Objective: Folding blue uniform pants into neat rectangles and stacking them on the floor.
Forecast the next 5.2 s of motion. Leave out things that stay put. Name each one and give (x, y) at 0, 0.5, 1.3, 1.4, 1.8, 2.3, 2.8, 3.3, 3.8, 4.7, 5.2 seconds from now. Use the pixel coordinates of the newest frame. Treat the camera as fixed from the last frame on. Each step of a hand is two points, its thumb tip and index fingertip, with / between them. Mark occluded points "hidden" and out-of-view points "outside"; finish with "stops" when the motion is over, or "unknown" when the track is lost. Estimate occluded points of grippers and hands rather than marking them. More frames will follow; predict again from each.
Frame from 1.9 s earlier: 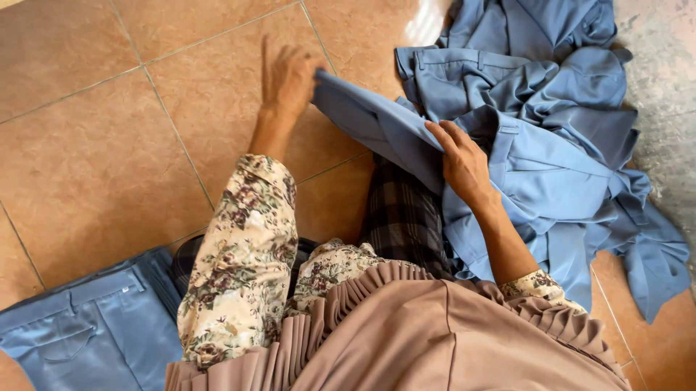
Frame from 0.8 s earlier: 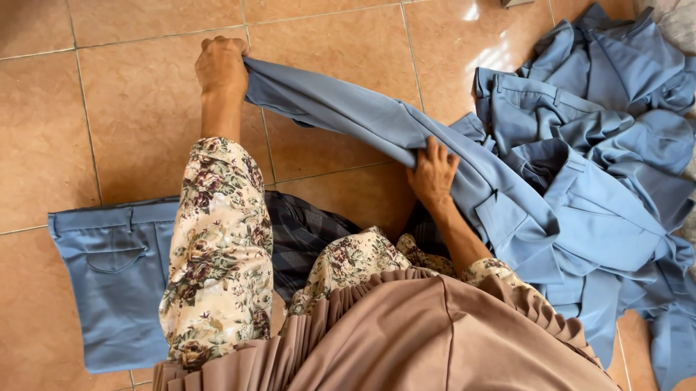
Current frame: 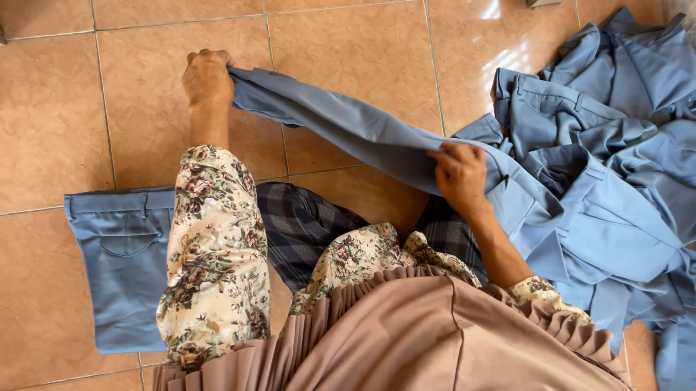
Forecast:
blue uniform pants: (408, 150) (396, 128) (336, 130) (337, 136) (327, 139) (287, 142) (275, 153) (279, 158) (273, 166) (271, 160) (273, 160)
left hand: (221, 76)/(231, 71) (220, 81)/(230, 74) (145, 163)/(139, 152) (178, 175)/(169, 164) (295, 153)/(308, 167) (157, 154)/(172, 149) (204, 204)/(209, 214) (307, 145)/(291, 143) (344, 188)/(361, 174) (301, 195)/(303, 192) (307, 198)/(309, 194)
right hand: (442, 162)/(431, 152) (431, 138)/(434, 139) (349, 160)/(348, 162) (345, 171)/(343, 174) (329, 168)/(328, 170) (367, 191)/(354, 181) (370, 171)/(371, 152) (396, 165)/(395, 157) (403, 147)/(400, 148) (420, 162)/(427, 157) (419, 159)/(432, 153)

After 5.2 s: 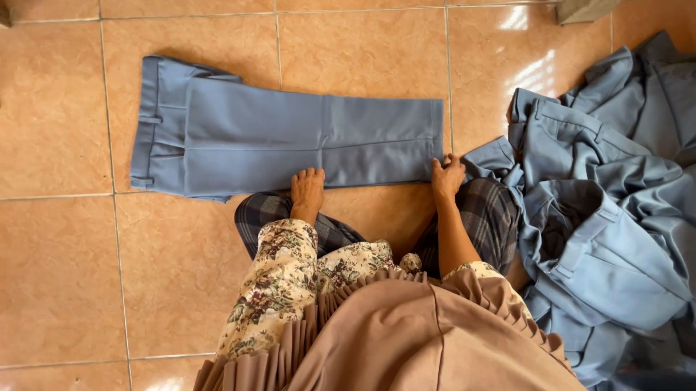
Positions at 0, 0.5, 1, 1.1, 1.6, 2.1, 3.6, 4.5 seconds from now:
blue uniform pants: (288, 139) (289, 137) (303, 133) (322, 133) (335, 137) (295, 139) (337, 145) (337, 145)
left hand: (317, 184)/(320, 179) (320, 188)/(322, 182) (328, 186)/(327, 154) (347, 186)/(351, 155) (407, 175)/(412, 167) (322, 171)/(311, 159) (298, 162)/(295, 170) (299, 181)/(276, 172)
right hand: (435, 160)/(448, 156) (425, 159)/(439, 158) (464, 126)/(464, 120) (487, 124)/(486, 115) (460, 124)/(473, 104) (400, 159)/(406, 145) (342, 188)/(345, 167) (363, 209)/(383, 173)

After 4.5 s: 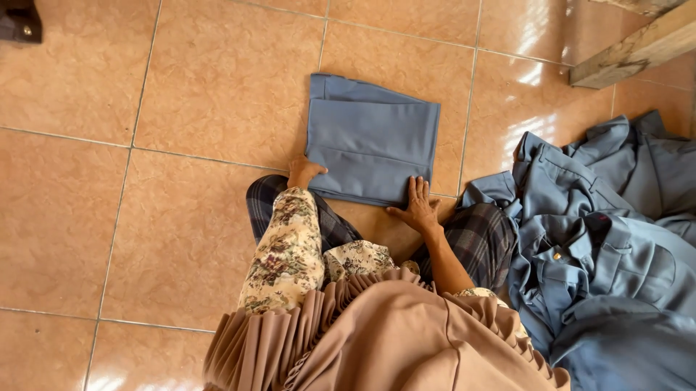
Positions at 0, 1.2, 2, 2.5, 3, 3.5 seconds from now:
blue uniform pants: (371, 141) (379, 128) (381, 132) (386, 131) (383, 140) (379, 139)
left hand: (326, 170)/(303, 158) (375, 192)/(366, 195) (321, 167)/(320, 165) (323, 166)/(318, 167) (318, 176)/(316, 177) (311, 176)/(309, 179)
right hand: (387, 209)/(412, 177) (402, 199)/(412, 188) (431, 193)/(433, 193) (438, 191)/(438, 192) (432, 156)/(438, 159) (443, 140)/(443, 142)

